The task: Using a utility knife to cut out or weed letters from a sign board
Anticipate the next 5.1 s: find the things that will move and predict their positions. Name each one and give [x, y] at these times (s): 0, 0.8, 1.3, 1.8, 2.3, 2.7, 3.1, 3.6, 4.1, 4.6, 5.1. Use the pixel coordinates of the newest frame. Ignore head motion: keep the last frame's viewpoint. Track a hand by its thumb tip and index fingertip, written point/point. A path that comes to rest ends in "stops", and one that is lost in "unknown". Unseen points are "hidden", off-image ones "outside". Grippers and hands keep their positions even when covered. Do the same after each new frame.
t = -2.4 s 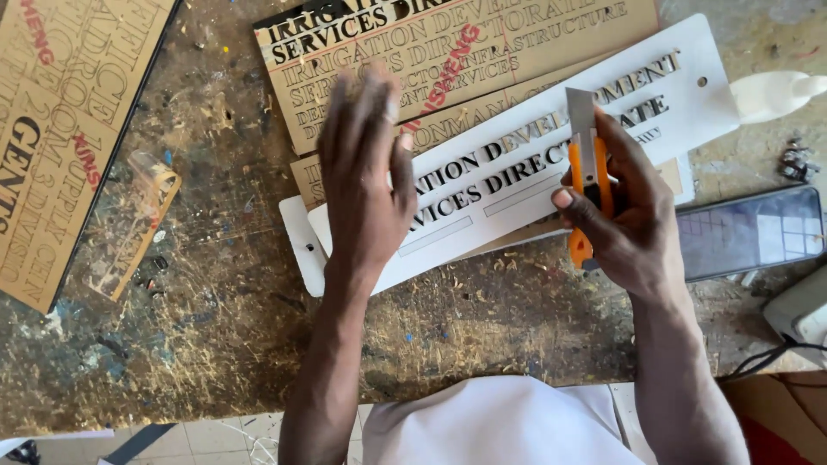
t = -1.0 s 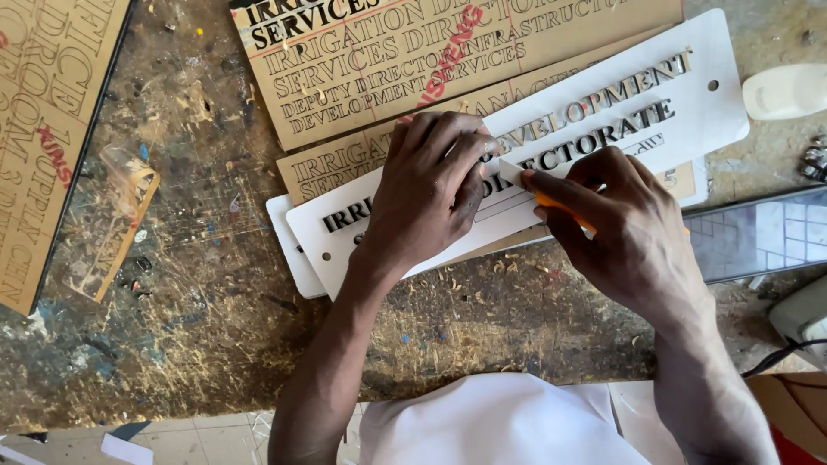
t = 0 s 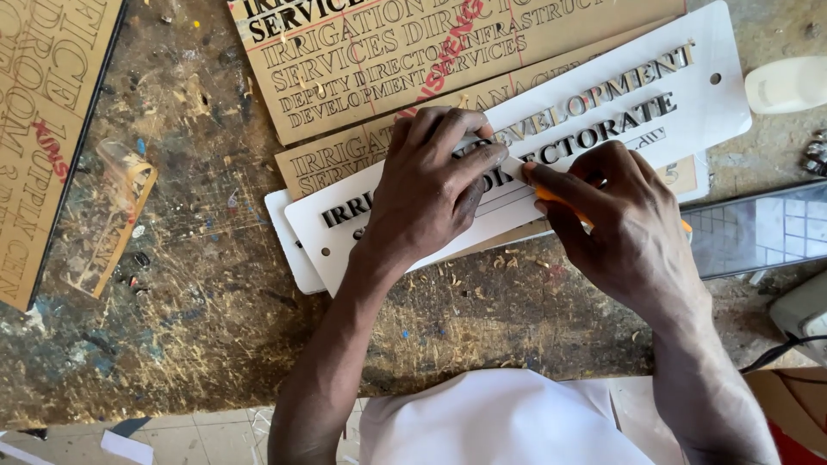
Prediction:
orange utility knife: [571, 208] [573, 198] [579, 187] [580, 184] [594, 182] [582, 195] [574, 200] [565, 204] [564, 204] [571, 189] [566, 203]
left hand: [483, 168]/[501, 147] [476, 166]/[505, 133] [473, 167]/[511, 131] [498, 146]/[497, 117] [486, 129]/[496, 129] [446, 64]/[419, 74] [432, 102]/[450, 84] [490, 147]/[499, 131] [497, 155]/[502, 148] [484, 144]/[510, 125] [492, 146]/[512, 128]
right hand: [549, 204]/[528, 167] [552, 200]/[538, 158] [553, 195]/[548, 150] [556, 190]/[551, 147] [567, 186]/[564, 140] [558, 200]/[549, 156] [547, 207]/[537, 166] [541, 209]/[531, 166] [536, 210]/[531, 163] [552, 187]/[544, 150] [542, 206]/[534, 166]

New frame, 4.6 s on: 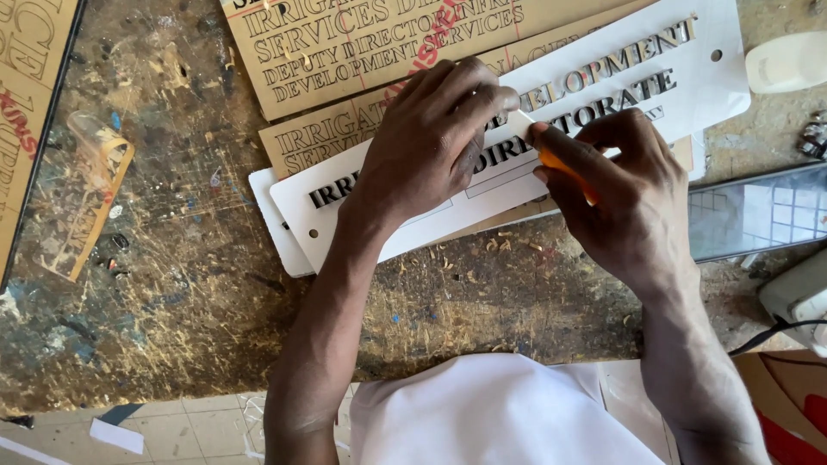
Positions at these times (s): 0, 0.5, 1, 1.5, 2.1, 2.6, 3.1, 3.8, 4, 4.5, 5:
left hand: [479, 122]/[507, 101] [488, 123]/[509, 104] [491, 125]/[506, 109] [490, 126]/[499, 112] [497, 138]/[497, 124] [479, 121]/[512, 86] [491, 127]/[500, 111] [477, 120]/[512, 103] [482, 126]/[510, 105] [485, 121]/[502, 109] [480, 124]/[504, 111]
right hand: [548, 167]/[542, 127] [538, 187]/[531, 144] [538, 188]/[532, 142] [538, 189]/[534, 142] [536, 187]/[533, 143] [550, 178]/[549, 135] [540, 187]/[533, 143] [545, 181]/[543, 135] [544, 187]/[539, 143] stops

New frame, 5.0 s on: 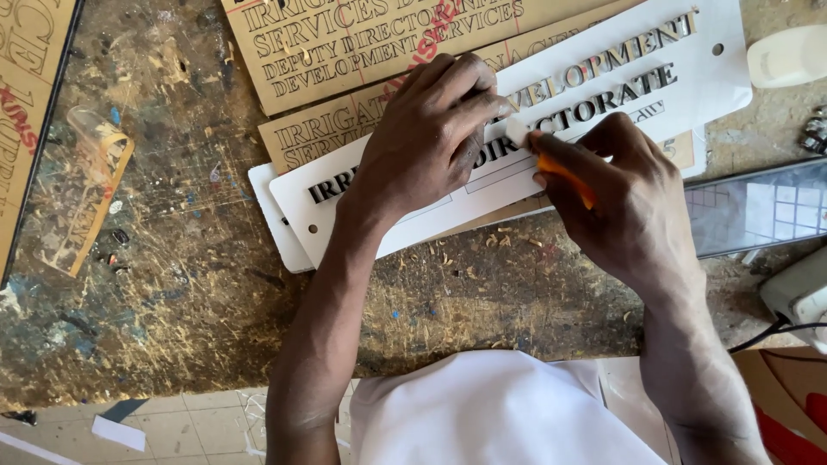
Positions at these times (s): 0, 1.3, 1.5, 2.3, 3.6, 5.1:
orange utility knife: [566, 174] [584, 162] [588, 159] [565, 177] [546, 177] [535, 182]
left hand: [480, 120]/[504, 106] [478, 124]/[500, 118] [488, 125]/[503, 113] [491, 106]/[484, 108] [473, 118]/[497, 109] [484, 119]/[500, 109]
right hand: [542, 178]/[535, 135] [558, 170]/[556, 120] [562, 165]/[559, 117] [541, 182]/[534, 137] [523, 176]/[521, 137] [513, 181]/[514, 134]

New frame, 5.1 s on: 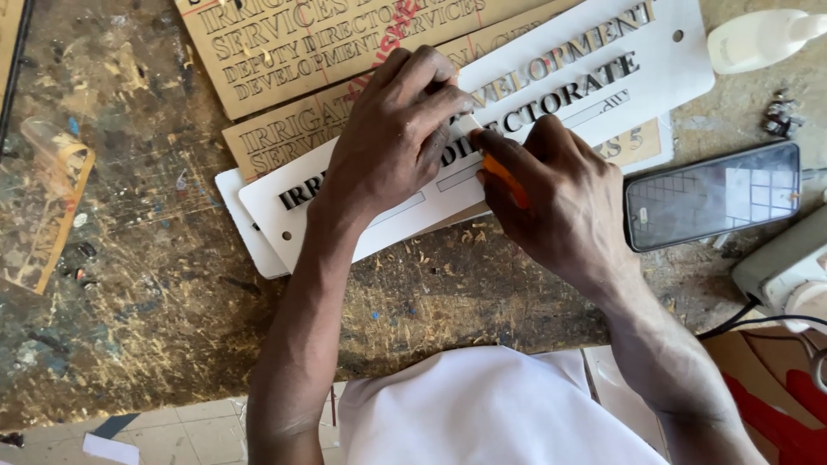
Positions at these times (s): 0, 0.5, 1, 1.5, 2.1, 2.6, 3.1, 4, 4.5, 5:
orange utility knife: [505, 176] [506, 176] [508, 174] [509, 177] [509, 175] [523, 159] [513, 173] [510, 173] [521, 162] [513, 173]
left hand: [450, 114]/[465, 104] [450, 111]/[466, 102] [441, 113]/[470, 95] [452, 100]/[459, 95] [443, 110]/[466, 104] [443, 118]/[476, 85] [445, 112]/[464, 100] [449, 116]/[462, 111] [441, 115]/[472, 87] [443, 110]/[462, 103]
right hand: [484, 176]/[481, 128] [485, 171]/[482, 129] [487, 174]/[485, 128] [485, 178]/[482, 132] [486, 175]/[481, 132] [499, 173]/[499, 121] [489, 181]/[482, 132] [488, 179]/[485, 131] [494, 169]/[494, 118] [489, 176]/[482, 132]

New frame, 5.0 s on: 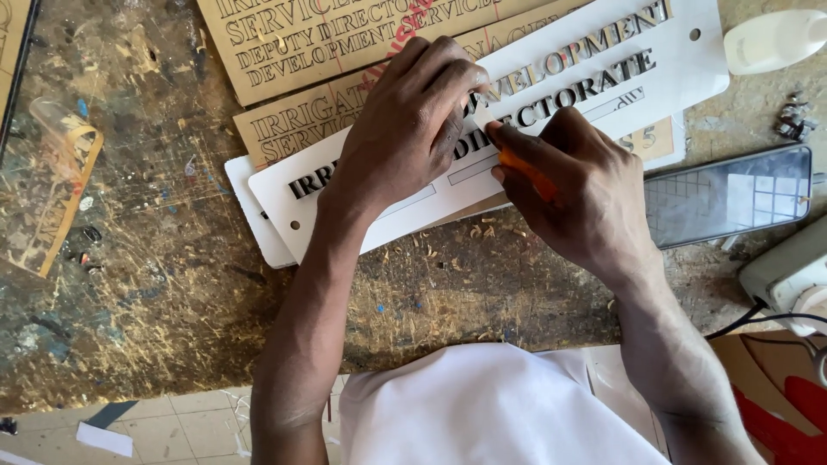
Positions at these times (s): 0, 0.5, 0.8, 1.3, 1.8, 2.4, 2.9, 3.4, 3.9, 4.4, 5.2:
orange utility knife: [526, 168] [526, 168] [533, 162] [530, 169] [529, 168] [529, 163] [527, 169] [524, 168] [517, 169] [519, 167] [548, 158]
left hand: [458, 102]/[478, 95] [460, 110]/[470, 107] [466, 109]/[486, 88] [457, 104]/[481, 98] [466, 106]/[484, 97] [465, 113]/[487, 93] [458, 107]/[479, 94] [456, 105]/[474, 100] [454, 112]/[467, 107] [458, 111]/[485, 94] [458, 77]/[444, 85]
right hand: [502, 170]/[496, 126] [502, 172]/[497, 126] [507, 167]/[506, 120] [506, 171]/[498, 126] [504, 170]/[496, 127] [505, 168]/[503, 121] [501, 174]/[496, 128] [497, 172]/[495, 125] [496, 171]/[493, 122] [495, 169]/[497, 120] [547, 141]/[533, 111]

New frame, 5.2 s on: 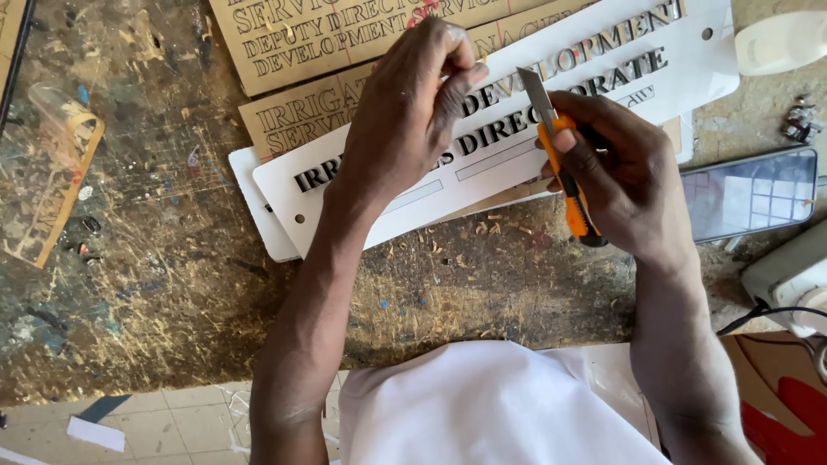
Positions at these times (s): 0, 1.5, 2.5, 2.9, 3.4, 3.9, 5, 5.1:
orange utility knife: [560, 155] [610, 130] [574, 126] [573, 124] [573, 127] [569, 127] [577, 142] [575, 148]
left hand: [471, 72]/[457, 79] [450, 33]/outside [470, 78]/[482, 51] [452, 52]/outside [400, 52]/[429, 25] [430, 5]/outside [491, 104]/[499, 67] [492, 104]/[500, 65]
right hand: [560, 138]/[545, 108] [632, 120]/[612, 94] [563, 131]/[556, 94] [563, 132]/[557, 95] [562, 133]/[557, 95] [551, 144]/[544, 92] [552, 156]/[535, 102] [552, 160]/[534, 108]

